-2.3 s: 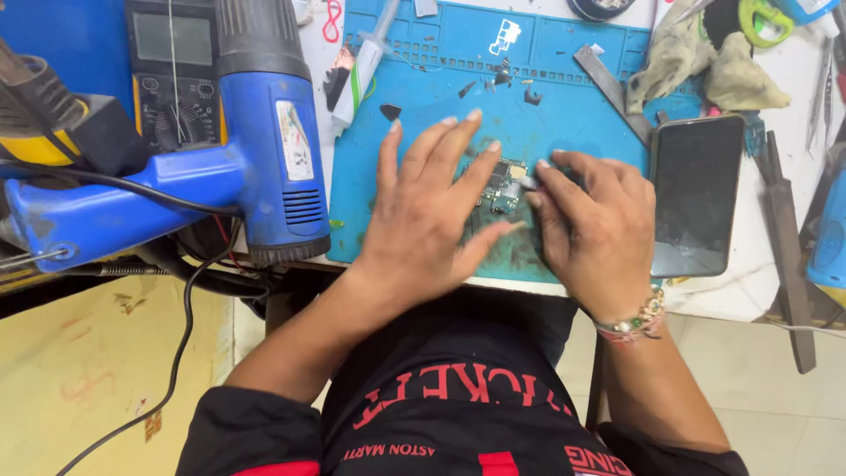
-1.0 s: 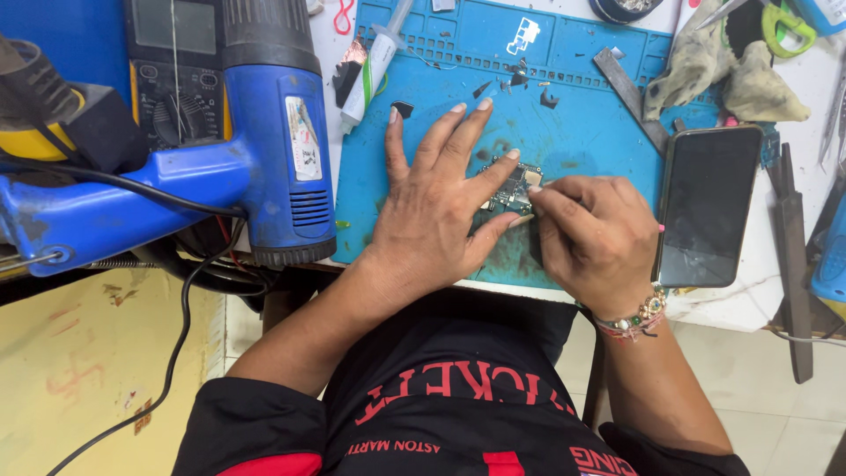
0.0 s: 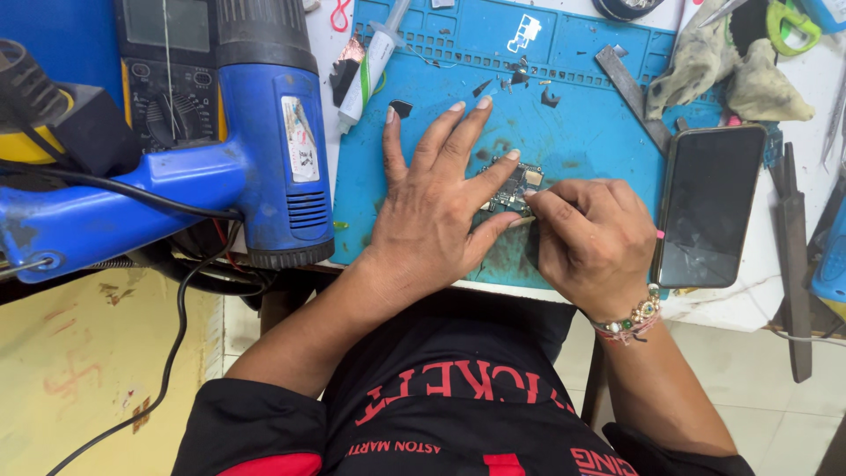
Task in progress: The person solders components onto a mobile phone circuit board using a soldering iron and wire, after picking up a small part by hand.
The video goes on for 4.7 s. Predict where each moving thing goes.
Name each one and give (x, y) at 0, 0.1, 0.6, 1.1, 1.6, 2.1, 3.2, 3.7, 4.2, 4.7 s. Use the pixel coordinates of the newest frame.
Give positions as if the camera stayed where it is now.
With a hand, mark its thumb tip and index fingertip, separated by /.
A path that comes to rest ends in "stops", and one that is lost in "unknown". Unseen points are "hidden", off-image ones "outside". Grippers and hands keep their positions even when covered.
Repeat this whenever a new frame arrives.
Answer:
pink utility knife: (595, 213) (592, 214) (592, 214) (593, 213) (596, 196) stops
right hand: (548, 206)/(534, 194) (547, 206)/(532, 194) (547, 205)/(533, 196) (540, 198)/(535, 193) (547, 179)/(549, 177) (546, 178)/(545, 172) (544, 177)/(545, 172) (544, 179)/(543, 176) stops

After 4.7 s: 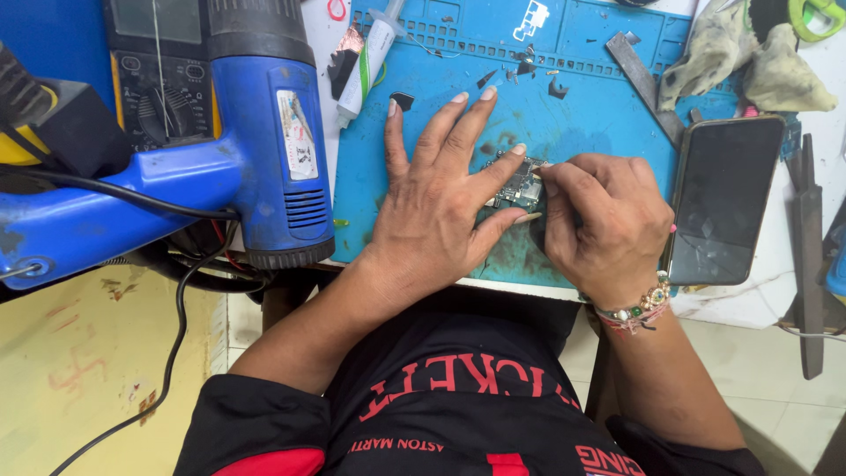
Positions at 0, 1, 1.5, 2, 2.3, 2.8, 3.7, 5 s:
right hand: (550, 177)/(552, 175) (550, 177)/(552, 175) (552, 175)/(552, 173) (552, 176)/(554, 175) (553, 178)/(551, 172) (550, 182)/(547, 172) (548, 187)/(547, 178) (547, 195)/(542, 191)

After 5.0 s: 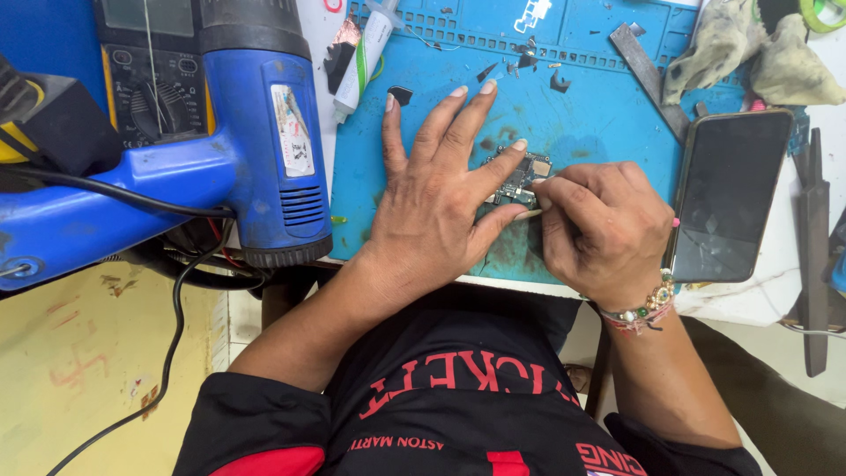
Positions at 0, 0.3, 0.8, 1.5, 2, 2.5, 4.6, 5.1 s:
green soldering iron: hidden hidden hidden hidden hidden (816, 154) (573, 190) (559, 203)
left hand: (524, 217)/(521, 154) (524, 218)/(520, 155) (524, 218)/(520, 155) (528, 228)/(510, 149) (542, 227)/(510, 154) (547, 258)/(530, 213) (604, 230)/(620, 223) (588, 251)/(601, 245)
right hand: (550, 191)/(545, 186) (548, 191)/(545, 185) (548, 192)/(545, 186) (753, 166)/(798, 144) (699, 147)/(735, 125) (772, 204)/(817, 194) unknown

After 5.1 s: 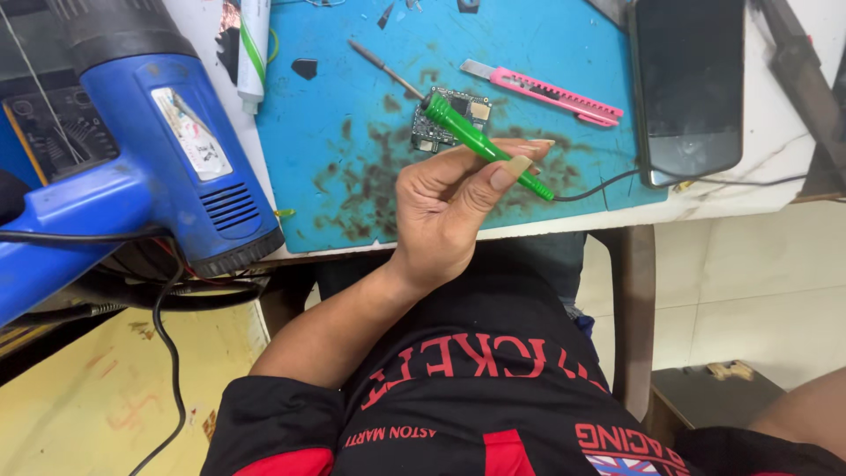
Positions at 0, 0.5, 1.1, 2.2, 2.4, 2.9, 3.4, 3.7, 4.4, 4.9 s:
green soldering iron: (460, 127) (464, 138) (439, 142) (631, 148) (605, 145) (551, 167) (544, 192) (538, 191) stops
left hand: (507, 171)/(524, 160) (495, 184)/(519, 173) (470, 189)/(495, 178) (510, 238)/(535, 205) (440, 206)/(398, 163) (435, 165)/(377, 91) (427, 173)/(374, 97) stops
right hand: (799, 318)/(815, 278) (730, 385)/(725, 319) (542, 401)/(506, 340) (643, 185)/(697, 160) (626, 165)/(668, 155) (544, 168)/(554, 138) (502, 170)/(519, 160) (497, 171)/(513, 159) stops

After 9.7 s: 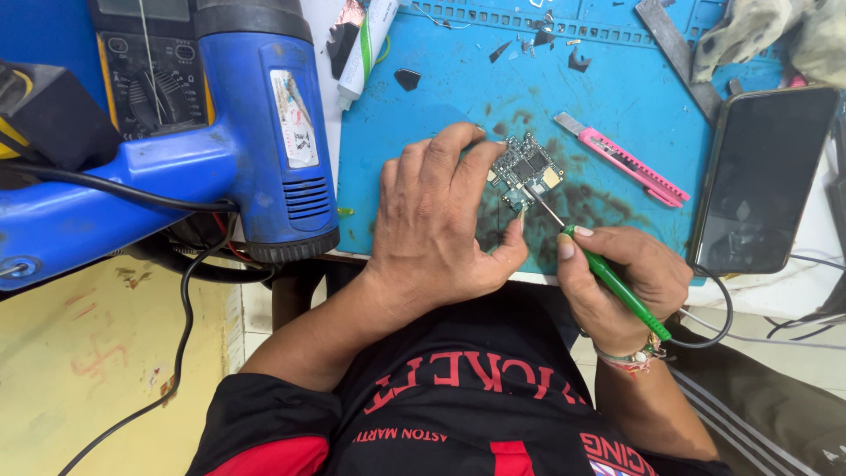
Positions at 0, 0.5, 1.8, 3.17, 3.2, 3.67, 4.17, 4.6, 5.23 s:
green soldering iron: (601, 267) (603, 264) (620, 255) (631, 250) stops
right hand: (567, 236)/(586, 234) (567, 235)/(587, 232) (591, 225)/(607, 229) (601, 218)/(615, 222) stops

